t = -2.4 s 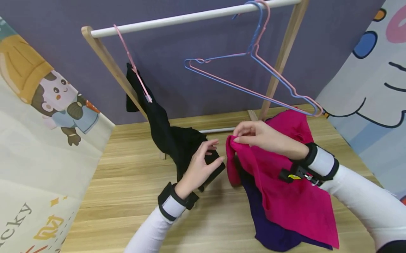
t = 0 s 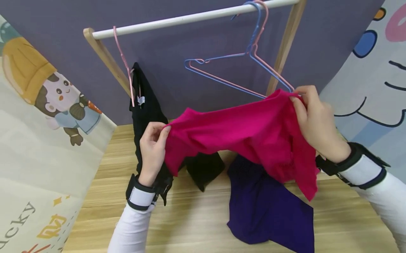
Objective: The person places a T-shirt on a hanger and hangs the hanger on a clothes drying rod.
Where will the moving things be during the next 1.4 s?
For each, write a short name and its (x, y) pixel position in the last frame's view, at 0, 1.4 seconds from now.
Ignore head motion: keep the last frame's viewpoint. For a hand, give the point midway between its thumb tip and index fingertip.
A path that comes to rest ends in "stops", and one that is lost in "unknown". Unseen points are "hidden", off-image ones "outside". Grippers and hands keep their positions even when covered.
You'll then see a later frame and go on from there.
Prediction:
magenta T-shirt: (247, 134) (222, 110)
left hand: (168, 127) (122, 97)
right hand: (298, 94) (271, 33)

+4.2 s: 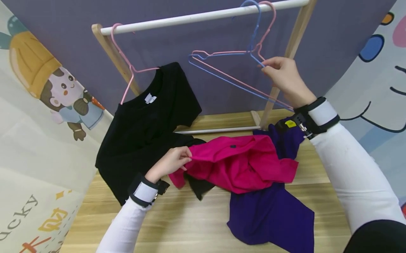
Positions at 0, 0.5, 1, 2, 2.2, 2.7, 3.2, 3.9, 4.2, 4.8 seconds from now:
magenta T-shirt: (236, 163) (236, 163) (236, 165) (237, 166) (237, 166) (238, 168) (235, 169) (228, 168) stops
blue wire hanger: (250, 54) (268, 72) (286, 127) (271, 143) (271, 143) (258, 144) (245, 145) (230, 142) (225, 142) (222, 141)
left hand: (192, 161) (195, 157) (193, 158) (196, 154) (197, 153) (206, 157) (210, 153) (221, 149) (218, 147) (216, 146)
right hand: (265, 64) (273, 75) (290, 126) (274, 142) (273, 143) unknown

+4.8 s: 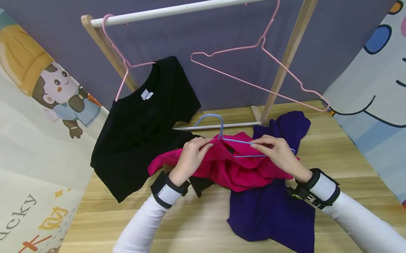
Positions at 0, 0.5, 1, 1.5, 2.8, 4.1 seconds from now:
magenta T-shirt: (227, 164) (226, 165) (226, 164) (225, 164) (229, 166) (236, 160)
blue wire hanger: (221, 138) (216, 141) (214, 139) (207, 139) (211, 147) (231, 127)
left hand: (215, 143) (217, 144) (216, 140) (209, 141) (211, 151) (221, 134)
right hand: (254, 147) (248, 147) (251, 157) (262, 163) (262, 153) (261, 134)

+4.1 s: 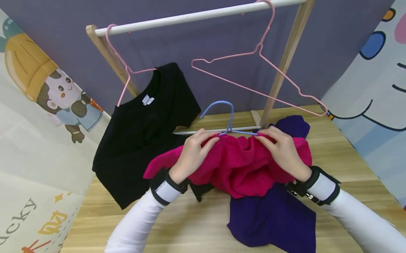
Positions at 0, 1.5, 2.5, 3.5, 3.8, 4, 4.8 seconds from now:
magenta T-shirt: (235, 163) (234, 169) (226, 146) (187, 142) (186, 147) (185, 149) (186, 132)
blue wire hanger: (230, 131) (225, 132) (208, 58) (175, 50) (176, 60) (175, 65) (174, 68)
left hand: (221, 138) (201, 126) (183, 129) (152, 143) (149, 145) (150, 146) (178, 165)
right hand: (259, 138) (278, 194) (226, 134) (176, 116) (176, 119) (174, 122) (174, 142)

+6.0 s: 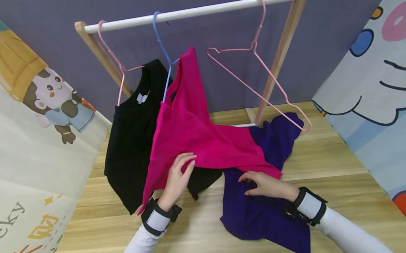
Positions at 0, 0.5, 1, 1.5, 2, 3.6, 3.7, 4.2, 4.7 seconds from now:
dark purple T-shirt: (261, 204) (264, 190) (268, 189) (268, 178) (270, 167) (248, 161) (249, 165) (247, 171) (244, 172)
left hand: (197, 160) (200, 159) (203, 160) (203, 159) (204, 159) (204, 147) (204, 145) (209, 147) (205, 144)
right hand: (244, 191) (250, 199) (254, 189) (263, 173) (269, 151) unknown

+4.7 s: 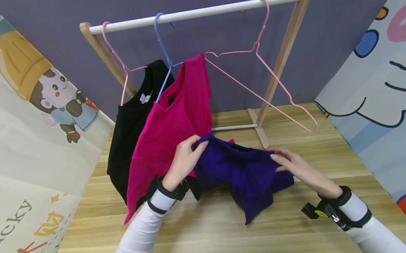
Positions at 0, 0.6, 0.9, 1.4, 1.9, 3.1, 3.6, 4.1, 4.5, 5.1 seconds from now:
dark purple T-shirt: (244, 173) (238, 168) (239, 164) (235, 151) (237, 163) (239, 174) stops
pink wire hanger: (257, 48) (257, 48) (257, 48) (257, 48) (257, 48) (257, 48) (257, 48) (258, 46) (264, 37) (280, 58)
left hand: (207, 144) (196, 139) (187, 135) (174, 126) (194, 137) (204, 148) (204, 151) (203, 152) stops
right hand: (273, 154) (269, 165) (284, 142) (300, 120) (291, 131) (272, 155) (295, 93) (293, 85) (296, 82) (312, 98)

